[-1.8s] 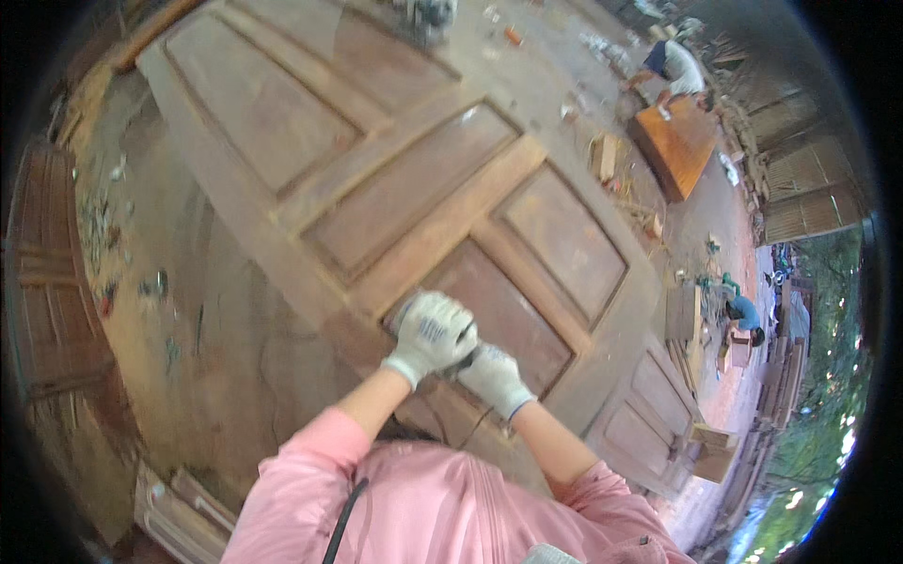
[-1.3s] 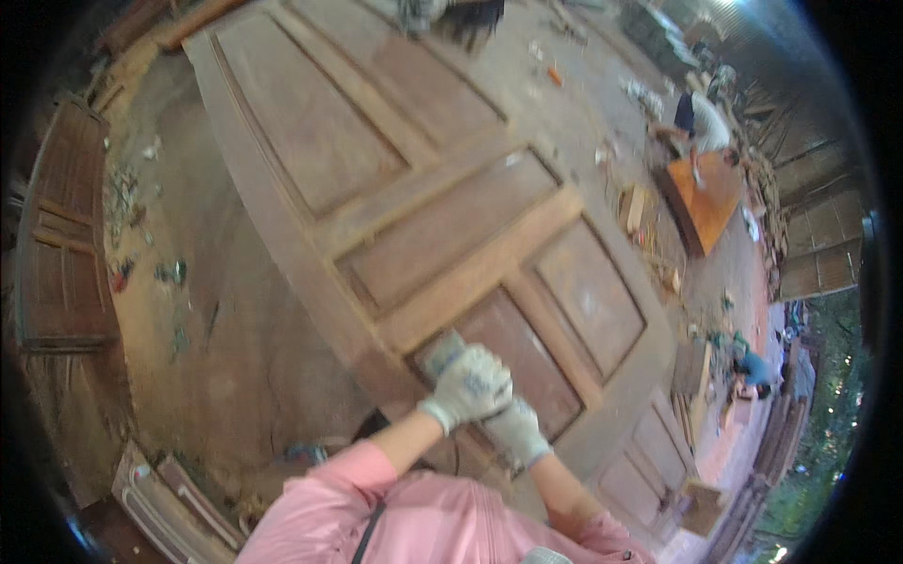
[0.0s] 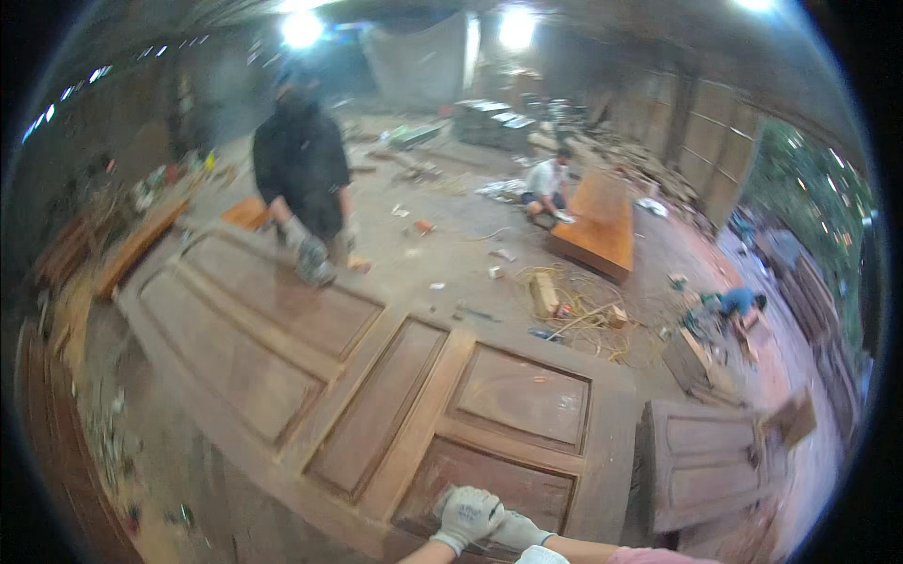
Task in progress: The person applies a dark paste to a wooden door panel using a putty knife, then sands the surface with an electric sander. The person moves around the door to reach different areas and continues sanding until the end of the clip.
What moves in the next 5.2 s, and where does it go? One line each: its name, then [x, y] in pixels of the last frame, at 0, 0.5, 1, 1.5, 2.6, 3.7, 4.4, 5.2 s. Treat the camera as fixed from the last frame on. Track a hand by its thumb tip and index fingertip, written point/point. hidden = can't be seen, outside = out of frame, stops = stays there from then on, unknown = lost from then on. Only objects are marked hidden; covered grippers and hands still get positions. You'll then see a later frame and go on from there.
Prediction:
electric palm sander: [454, 510] [427, 517] [425, 518] [473, 521] [436, 509] [491, 532] [450, 504] [464, 491]
left hand: [499, 508]/[491, 505] [465, 504]/[456, 504] [466, 503]/[457, 503] [516, 511]/[506, 510] [473, 496]/[462, 497] [536, 527]/[526, 527] [486, 491]/[477, 494] [503, 473]/[494, 473]
right hand: [477, 537]/[476, 520] [449, 530]/[454, 515] [454, 531]/[458, 513] [501, 534]/[497, 518] [468, 526]/[462, 503] [539, 548]/[528, 537] [489, 521]/[486, 503] [503, 511]/[496, 480]

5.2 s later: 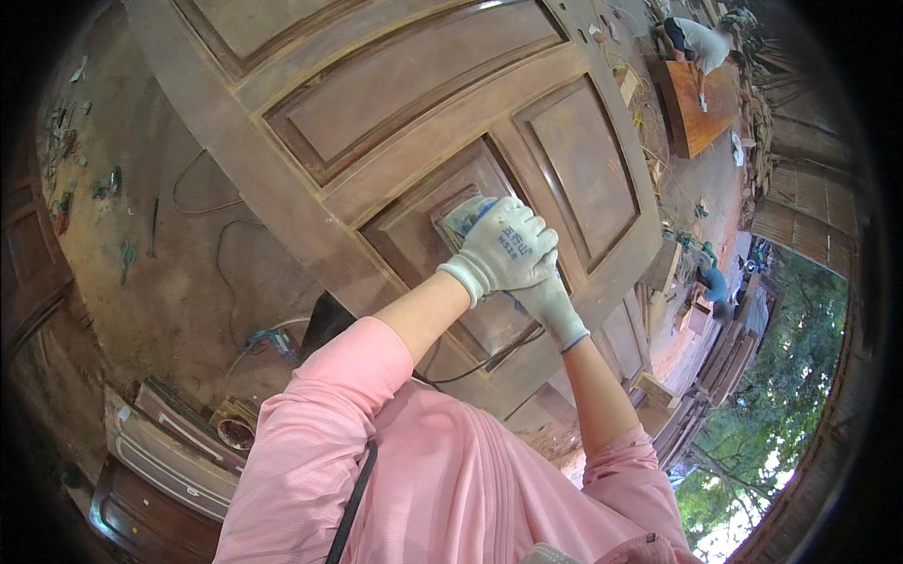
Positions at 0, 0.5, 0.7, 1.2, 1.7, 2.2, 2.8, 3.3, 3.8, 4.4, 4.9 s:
electric palm sander: [476, 233] [490, 210] [491, 199] [504, 211] [511, 219] [505, 226] [494, 229] [456, 189] [503, 280] [463, 247] [446, 231]
left hand: [549, 254]/[538, 245] [565, 228]/[553, 224] [571, 218]/[558, 212] [579, 230]/[567, 223] [584, 237]/[572, 229] [579, 255]/[566, 248] [565, 265]/[557, 256] [533, 200]/[525, 193] [571, 319]/[561, 314] [527, 255]/[518, 248] [525, 254]/[511, 245]
right hand: [495, 282]/[510, 239] [510, 257]/[521, 221] [511, 251]/[524, 215] [519, 259]/[529, 224] [523, 259]/[536, 226] [520, 276]/[533, 245] [513, 272]/[518, 245] [478, 229]/[488, 205] [513, 322]/[528, 293] [477, 275]/[494, 246] [472, 271]/[491, 238]

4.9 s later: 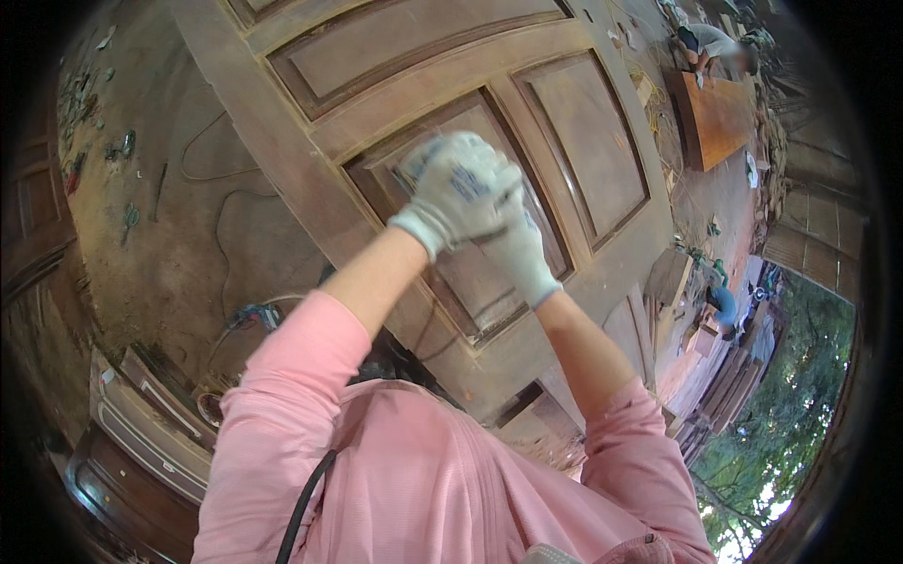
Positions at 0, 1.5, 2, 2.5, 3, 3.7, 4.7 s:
electric palm sander: [435, 172] [440, 196] [421, 176] [464, 229] [468, 165] [528, 201] [554, 263]
left hand: [519, 194]/[503, 184] [522, 219]/[507, 213] [503, 190]/[493, 176] [540, 264]/[527, 255] [553, 186]/[539, 177] [581, 172]/[567, 163] [610, 244]/[597, 233]
right hand: [463, 223]/[486, 192] [469, 248]/[490, 210] [452, 224]/[476, 187] [487, 283]/[499, 259] [496, 211]/[519, 180] [530, 196]/[548, 177] [557, 258]/[578, 240]

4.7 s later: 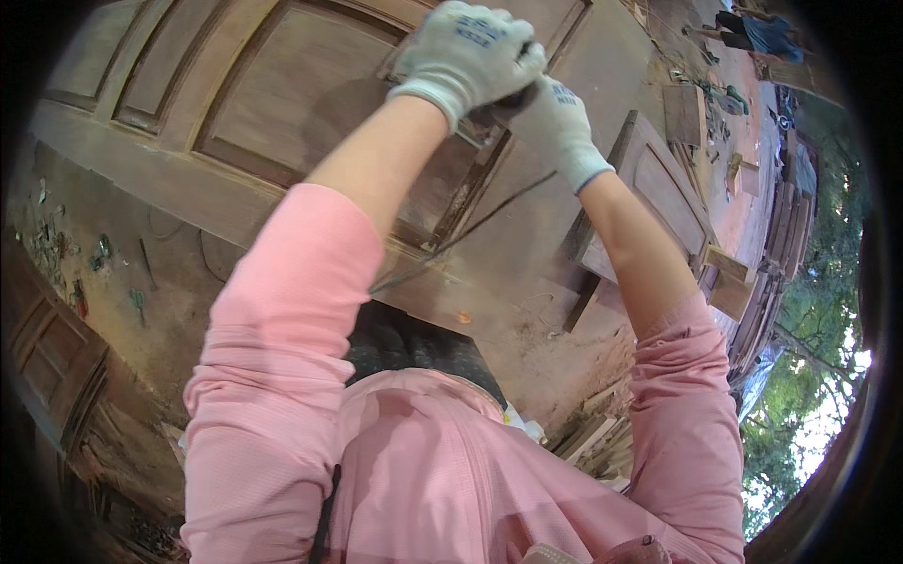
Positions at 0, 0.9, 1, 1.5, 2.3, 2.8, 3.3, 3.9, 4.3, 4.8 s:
electric palm sander: [487, 106] [412, 51] [450, 70] [445, 69] [487, 98] [453, 84] [450, 86] [481, 120] [473, 114] [404, 69]
left hand: [536, 42]/[514, 40] outside outside [489, 8]/[467, 11] [521, 29]/[498, 29] outside/[455, 4] [473, 8]/[458, 2] [582, 138]/[566, 131] [578, 136]/[561, 127] [503, 62]/[493, 54]
right hand: [493, 100]/[513, 69] [425, 36]/[440, 13] [459, 62]/[479, 36] [471, 59]/[483, 41] [503, 79]/[509, 52] [476, 52]/[477, 29] [463, 78]/[472, 48] [530, 185]/[542, 165] [525, 189]/[538, 170] [471, 129]/[486, 99]

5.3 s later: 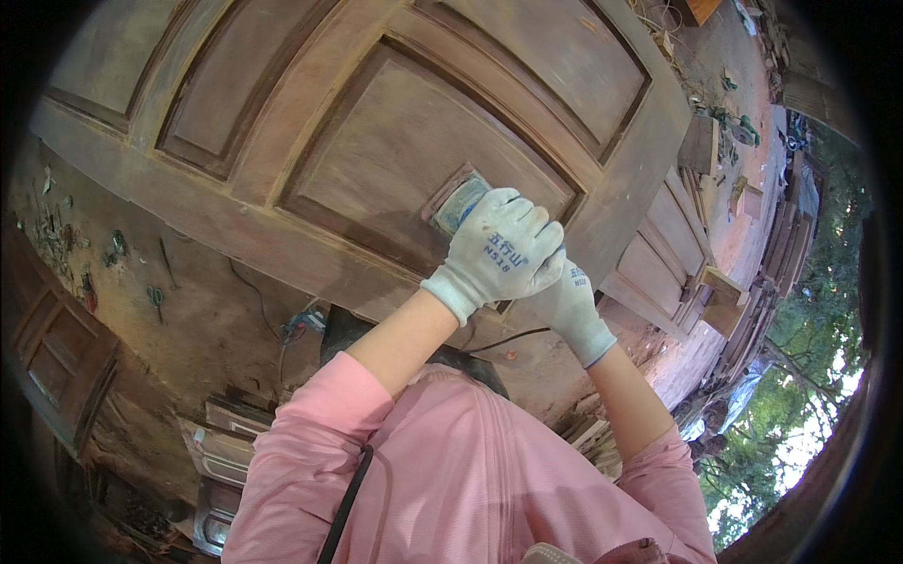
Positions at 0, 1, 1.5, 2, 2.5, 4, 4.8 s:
electric palm sander: [468, 211] [445, 229] [522, 243] [543, 237] [550, 220] [507, 299] [496, 300]
left hand: [552, 249]/[545, 234] [504, 296]/[515, 278] [582, 314]/[578, 300] [596, 304]/[594, 291] [600, 292]/[598, 277] [557, 360]/[561, 345] [547, 359]/[557, 343]
right hand: [514, 267]/[526, 238] [458, 310]/[477, 280] [511, 331]/[517, 310] [526, 315]/[543, 290] [538, 297]/[545, 282] [503, 362]/[514, 350] [496, 365]/[512, 347]

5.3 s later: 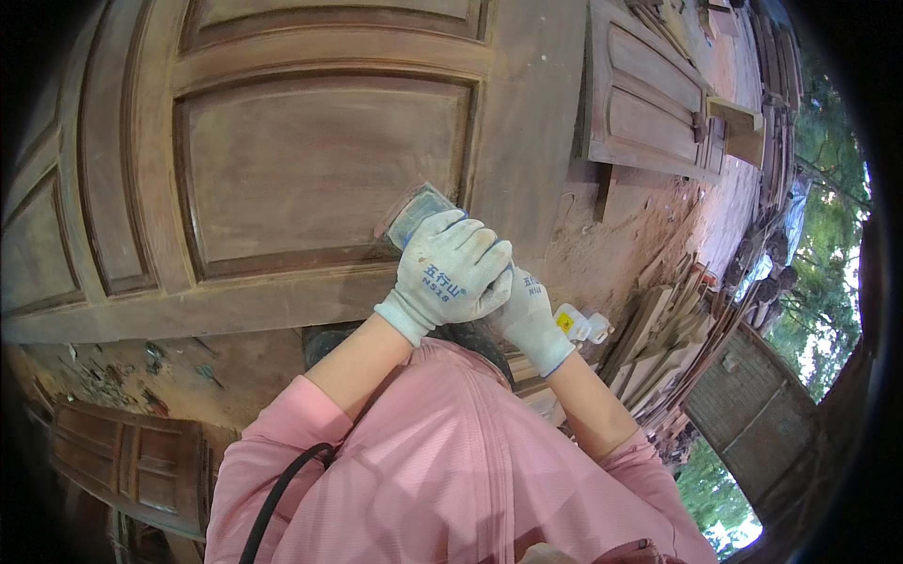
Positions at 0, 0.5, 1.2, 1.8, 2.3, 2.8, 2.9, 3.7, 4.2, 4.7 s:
electric palm sander: [426, 228] [384, 241] [389, 220] [395, 218] [396, 223] [407, 220] [386, 227] [425, 179] [400, 215] [418, 214]
left hand: [503, 277]/[506, 256] [390, 300]/[404, 244] [378, 287]/[406, 220] [370, 286]/[406, 223] [377, 290]/[404, 236] [376, 284]/[410, 223] [355, 287]/[383, 227] [411, 202]/[446, 143] [397, 236]/[412, 181] [419, 238]/[426, 187]
right hand: [474, 295]/[484, 260] [417, 283]/[411, 226] [414, 263]/[403, 213] [411, 260]/[408, 211] [414, 267]/[413, 220] [428, 255]/[424, 215] [404, 256]/[398, 216] [441, 198]/[440, 149] [429, 219]/[410, 175] [443, 216]/[428, 179]

